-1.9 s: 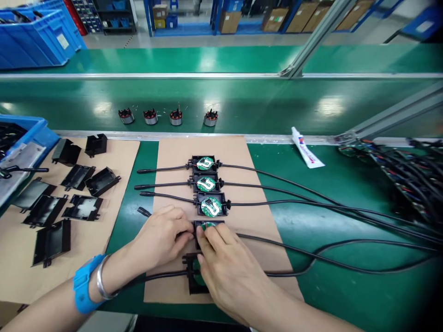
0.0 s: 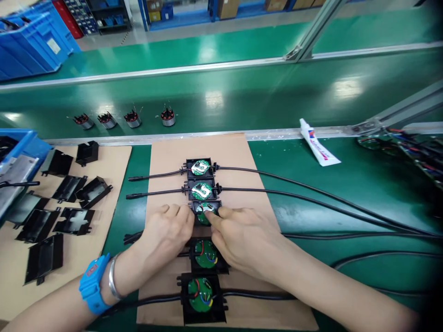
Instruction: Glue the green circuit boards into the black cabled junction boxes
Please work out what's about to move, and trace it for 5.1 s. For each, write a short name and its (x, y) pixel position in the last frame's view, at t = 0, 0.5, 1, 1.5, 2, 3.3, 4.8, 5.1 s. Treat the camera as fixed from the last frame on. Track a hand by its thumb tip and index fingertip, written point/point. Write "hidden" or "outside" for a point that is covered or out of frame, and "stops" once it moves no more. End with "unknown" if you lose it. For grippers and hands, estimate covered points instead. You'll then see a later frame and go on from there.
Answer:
black cabled junction box with green board: (206, 213) (206, 215) (209, 215) (210, 215) (210, 214) (207, 224) stops
left hand: (179, 219)/(185, 220) (198, 224)/(202, 217) (196, 227)/(204, 229) (194, 229)/(218, 215) (193, 232)/(220, 218) (176, 190)/(179, 194) (183, 182)/(179, 199) (181, 189)/(177, 198)
right hand: (217, 226)/(210, 221) (224, 231)/(211, 217) (229, 219)/(228, 226) (229, 214)/(229, 220) (234, 216)/(228, 216) (235, 194)/(224, 190) (211, 198)/(202, 195) (210, 199)/(201, 196)

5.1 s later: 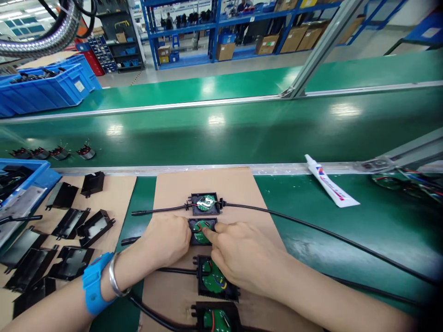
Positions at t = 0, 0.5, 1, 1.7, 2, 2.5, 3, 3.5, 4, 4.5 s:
black cabled junction box with green board: (202, 231) (204, 231) (207, 232) (207, 233) (206, 232) (206, 233) (205, 231) (203, 231) (207, 242) (202, 240)
left hand: (185, 228)/(180, 237) (177, 251)/(194, 227) (199, 246)/(206, 247) (190, 248)/(215, 238) (188, 249)/(210, 237) (190, 247)/(212, 237) (191, 247)/(212, 234) (190, 246)/(213, 230) (189, 245)/(206, 233) (182, 240)/(185, 242)
right hand: (217, 244)/(207, 237) (215, 246)/(207, 239) (233, 249)/(222, 240) (233, 238)/(228, 247) (230, 236)/(229, 244) (230, 240)/(227, 248) (226, 237)/(225, 240) (230, 232)/(219, 232) (228, 235)/(223, 241) (185, 262)/(191, 249)

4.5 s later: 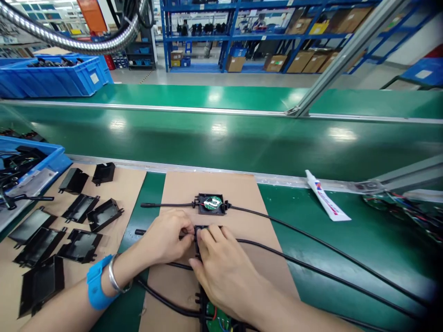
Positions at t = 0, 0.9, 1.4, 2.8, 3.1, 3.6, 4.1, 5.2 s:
black cabled junction box with green board: (211, 204) (215, 205) (212, 204) (212, 213) (212, 214) (215, 214) stops
left hand: (189, 234)/(192, 237) (195, 201)/(195, 206) (199, 200)/(197, 204) (187, 216)/(191, 218) (186, 224)/(200, 209) (206, 221)/(212, 225) (200, 223)/(208, 226) (197, 225)/(219, 216)
right hand: (192, 254)/(197, 244) (246, 211)/(231, 208) (224, 207)/(217, 209) (222, 223)/(218, 225) (223, 222)/(217, 224) (236, 229)/(227, 219) (230, 215)/(229, 225) (230, 216)/(230, 216)

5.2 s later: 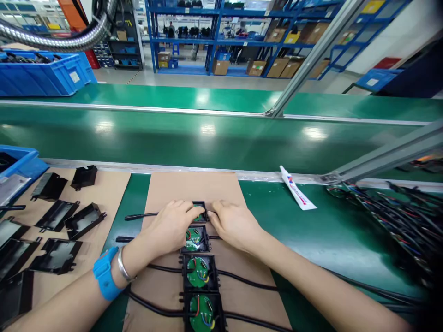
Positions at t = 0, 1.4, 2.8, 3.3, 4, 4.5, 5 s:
black cabled junction box with green board: (198, 213) (189, 219) (167, 158) (164, 129) (92, 132) stops
black cabled junction box with green board: (195, 239) (195, 239) (152, 172) (161, 140) (84, 146) stops
black cabled junction box with green board: (199, 271) (199, 271) (149, 184) (160, 145) (80, 155) stops
black cabled junction box with green board: (204, 312) (204, 312) (146, 195) (162, 151) (76, 163) stops
black cabled junction box with green board: hidden outside (142, 175) (154, 136) (77, 141) stops
empty black plastic box: (15, 295) (15, 295) (15, 295) (16, 294) (17, 293) (18, 298) (52, 290)
empty black plastic box: (55, 255) (55, 255) (55, 255) (55, 255) (55, 255) (21, 287) (48, 275)
empty black plastic box: (57, 215) (57, 215) hidden hidden (66, 211) (90, 202) (94, 201)
left hand: (182, 223)/(203, 213) (156, 291)/(166, 258) (120, 161)/(121, 163) (132, 145)/(132, 133) (17, 302)/(20, 268) (17, 307)/(18, 272) (14, 326)/(16, 321)
right hand: (213, 212)/(213, 213) (214, 278)/(202, 252) (357, 168)/(345, 162) (251, 131)/(249, 122) (80, 215)/(70, 216) (64, 247)/(80, 220) (73, 245)/(84, 223)

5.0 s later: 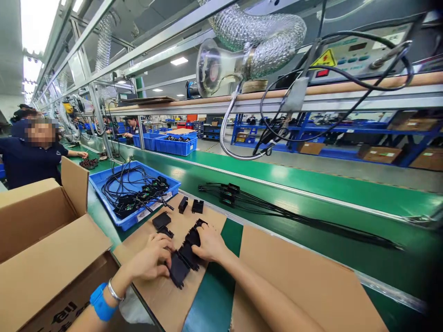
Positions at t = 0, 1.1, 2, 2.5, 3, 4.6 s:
empty black plastic box: (178, 269) outside outside outside hidden outside
empty black plastic box: (189, 255) outside outside outside outside outside
empty black plastic box: (195, 238) (302, 312) (325, 330) (315, 318) outside outside
empty black plastic box: (200, 226) (304, 286) (329, 320) (320, 306) (320, 311) (320, 311)
empty black plastic box: (165, 233) (166, 239) (324, 288) (311, 285) (302, 280) (320, 288)
left hand: (167, 274)/(170, 272) (167, 246)/(163, 232) (324, 297)/(332, 291) (318, 289)/(314, 279) (306, 284)/(302, 272) unknown
right hand: (195, 248)/(198, 237) outside/(295, 321) outside outside unknown

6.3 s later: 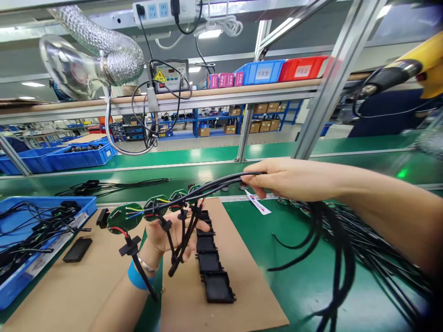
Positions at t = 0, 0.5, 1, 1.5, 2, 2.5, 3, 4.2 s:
round green circuit board with cables: (195, 194) (194, 192) (220, 221) (217, 233) (204, 216) stops
round green circuit board with cables: (178, 199) (176, 198) (220, 242) (217, 254) (217, 254) (217, 252) (206, 230) (205, 229)
round green circuit board with cables: (156, 207) (158, 206) (221, 261) (218, 267) (218, 267) (218, 267) (218, 267) (207, 245)
round green circuit board with cables: (125, 218) (135, 216) (223, 280) (219, 273) (216, 267) (213, 261) stops
left hand: (160, 216)/(196, 212) (172, 256)/(190, 236) (185, 278)/(190, 259) (198, 241)/(190, 255) (179, 215)/(179, 222) (196, 247)/(195, 245) (186, 228)/(185, 232) (184, 244)/(183, 249)
right hand: (238, 180)/(261, 195) (235, 185)/(252, 193) (318, 218)/(315, 215) (218, 239)/(222, 236) (215, 212)/(214, 215) (215, 243)/(221, 241) (221, 226)/(222, 227) (223, 235)/(224, 242)

